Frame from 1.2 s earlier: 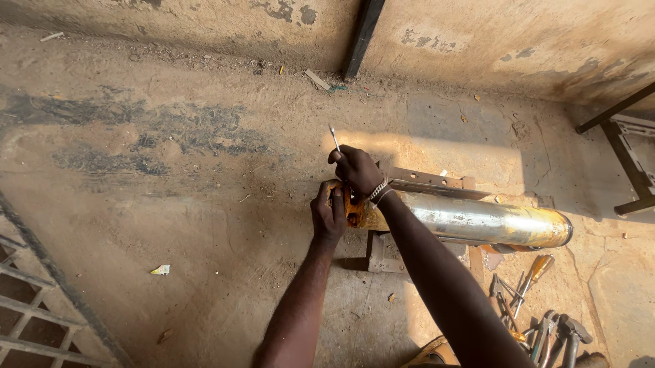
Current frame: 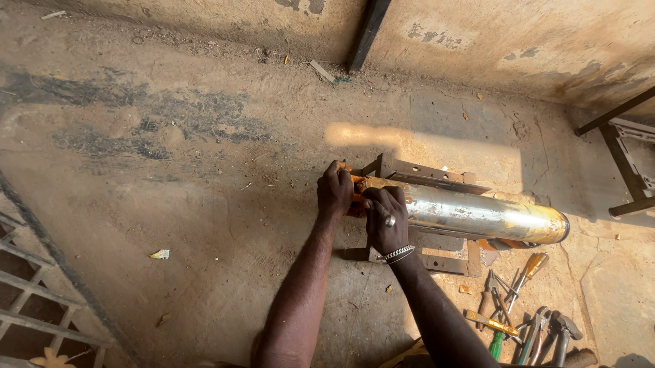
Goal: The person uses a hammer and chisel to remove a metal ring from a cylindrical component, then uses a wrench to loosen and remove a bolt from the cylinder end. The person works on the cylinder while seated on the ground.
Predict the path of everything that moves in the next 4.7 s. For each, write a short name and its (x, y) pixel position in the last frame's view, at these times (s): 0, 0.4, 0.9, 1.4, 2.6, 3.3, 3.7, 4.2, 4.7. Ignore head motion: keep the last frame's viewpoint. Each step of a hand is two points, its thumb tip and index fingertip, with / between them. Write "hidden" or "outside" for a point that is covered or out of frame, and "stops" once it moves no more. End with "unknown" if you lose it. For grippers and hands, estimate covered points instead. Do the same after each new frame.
silver combination wrench: (379, 206) (394, 175) (384, 154) (378, 189) (374, 217) (377, 213) (390, 191) (397, 168) (382, 152)
right hand: (368, 194)/(368, 196) (380, 164)/(378, 169) (379, 161)/(376, 165) (365, 176)/(367, 180) (365, 203)/(365, 201) (367, 198)/(367, 196) (375, 180)/(373, 180) (380, 165)/(378, 168) (369, 161)/(370, 165)

